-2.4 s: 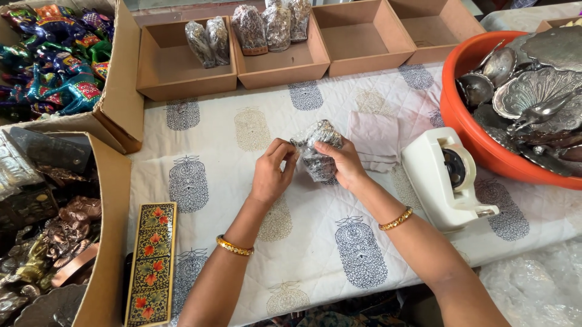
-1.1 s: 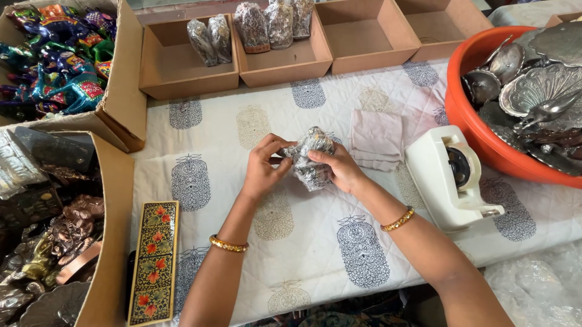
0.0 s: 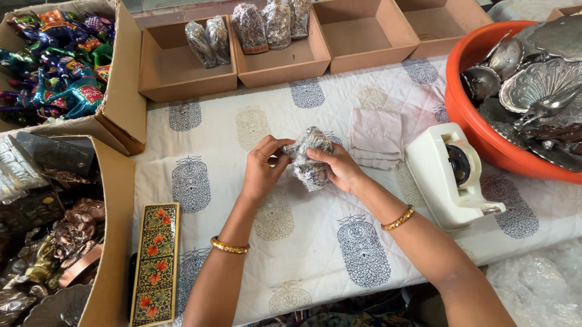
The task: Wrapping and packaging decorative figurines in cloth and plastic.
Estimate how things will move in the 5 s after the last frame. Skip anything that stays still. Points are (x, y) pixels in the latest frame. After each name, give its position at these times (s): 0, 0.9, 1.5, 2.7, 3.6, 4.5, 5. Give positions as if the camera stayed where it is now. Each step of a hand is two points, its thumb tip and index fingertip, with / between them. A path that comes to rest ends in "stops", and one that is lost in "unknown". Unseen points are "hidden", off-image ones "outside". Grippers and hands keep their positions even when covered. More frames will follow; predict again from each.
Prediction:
left hand: (287, 156)/(293, 141) (288, 160)/(293, 142) (294, 157)/(293, 145) (306, 163)/(294, 140) (312, 185)/(294, 149) (302, 174)/(290, 153) (297, 178)/(297, 147)
right hand: (312, 150)/(308, 149) (312, 151)/(308, 148) (312, 152)/(307, 147) (303, 167)/(308, 137) (310, 170)/(302, 133) (308, 174)/(300, 139) (319, 158)/(305, 134)

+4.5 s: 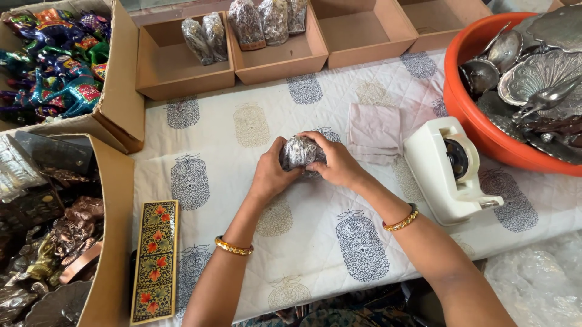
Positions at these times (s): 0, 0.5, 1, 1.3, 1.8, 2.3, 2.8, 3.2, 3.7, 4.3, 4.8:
plastic-wrapped silver figurine: (301, 154) (304, 152) (316, 153) (319, 156) (318, 156) (317, 155) (315, 156) (316, 154) (315, 154) (315, 151) (310, 152)
left hand: (301, 169)/(289, 149) (297, 174)/(296, 142) (305, 173)/(302, 157) (305, 170)/(302, 160) (306, 166)/(301, 163) (307, 174)/(305, 168) (301, 172)/(303, 167) (303, 167)/(302, 165) (319, 179)/(308, 166) (307, 172)/(302, 162) (312, 174)/(304, 164)
right hand: (307, 170)/(299, 134) (318, 153)/(303, 130) (327, 181)/(311, 128) (323, 189)/(308, 129) (320, 185)/(309, 131) (320, 183)/(308, 130) (320, 182)/(306, 130) (316, 182)/(308, 130) (321, 180)/(308, 129) (325, 175)/(317, 120) (324, 177)/(313, 123)

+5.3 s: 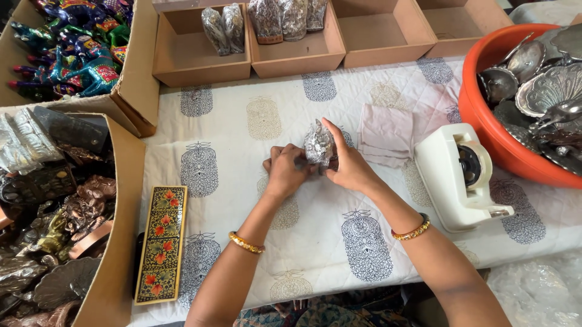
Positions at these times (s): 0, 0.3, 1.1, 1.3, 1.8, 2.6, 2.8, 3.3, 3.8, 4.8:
plastic-wrapped silver figurine: (318, 146) (315, 147) (304, 142) (294, 137) (241, 85) (192, 27) (197, 26) stops
left hand: (316, 169)/(307, 158) (299, 164)/(297, 145) (315, 166)/(292, 125) (304, 153)/(284, 126) (256, 103)/(233, 84) (210, 42)/(179, 29) (213, 44)/(186, 25) (212, 50)/(188, 28) (198, 51)/(201, 51) (182, 38)/(183, 21)
right hand: (326, 172)/(327, 117) (329, 167)/(322, 126) (325, 175)/(316, 125) (324, 174)/(316, 124) (318, 168)/(311, 131) (320, 174)/(296, 155) (319, 174)/(295, 155) (320, 175)/(296, 162) stops

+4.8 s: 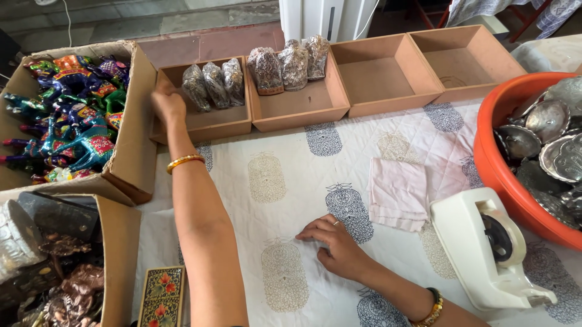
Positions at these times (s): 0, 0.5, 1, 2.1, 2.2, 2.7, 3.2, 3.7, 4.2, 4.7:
large silver-white statue: (16, 238) (16, 238) (16, 238) (16, 238) (16, 238) (16, 238) outside outside outside outside
left hand: (174, 97)/(175, 79) (60, 75)/(70, 74) (234, 274)/(233, 235) outside outside (42, 246)/(41, 253) (19, 267)/(41, 245) outside outside outside
right hand: (323, 252)/(299, 241) (314, 248)/(293, 240) (310, 246)/(289, 245) (313, 250)/(295, 250) (313, 249)/(295, 248) (314, 251)/(294, 249) (312, 253)/(292, 250) stops

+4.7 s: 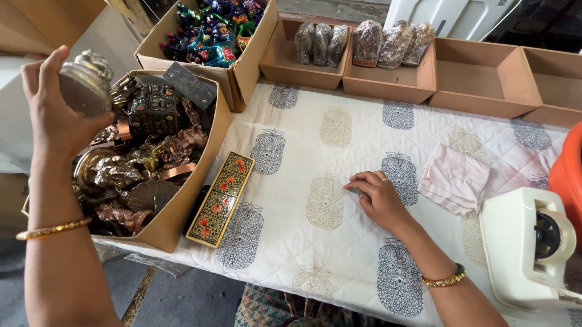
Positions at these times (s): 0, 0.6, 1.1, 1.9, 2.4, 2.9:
large silver-white statue: (86, 84) (91, 98) (106, 109) (99, 110) stops
small copper deity figurine: hidden hidden hidden hidden (187, 97) (273, 105)
left hand: (114, 117)/(66, 50) (93, 129)/(70, 70) (114, 136)/(103, 72) (182, 107)/(188, 111) (176, 80)/(185, 80) (270, 83)/(280, 85)

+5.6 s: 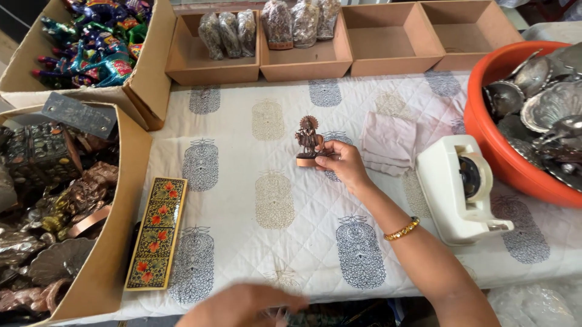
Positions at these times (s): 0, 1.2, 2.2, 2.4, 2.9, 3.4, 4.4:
pale pink cloth: (388, 143) (364, 147) (367, 157) (359, 148) (303, 123) (306, 127) (310, 151)
left hand: outside/(284, 322) (311, 133)/(310, 122) (308, 134)/(313, 124) (303, 125)/(312, 125) (309, 138)/(313, 118) (307, 144)/(312, 121) (301, 122)/(308, 128)
right hand: (318, 158)/(317, 150) (372, 155)/(370, 149) (368, 164)/(375, 148) (362, 151)/(366, 142) (316, 126)/(304, 118) (317, 131)/(302, 120) (319, 151)/(313, 148)

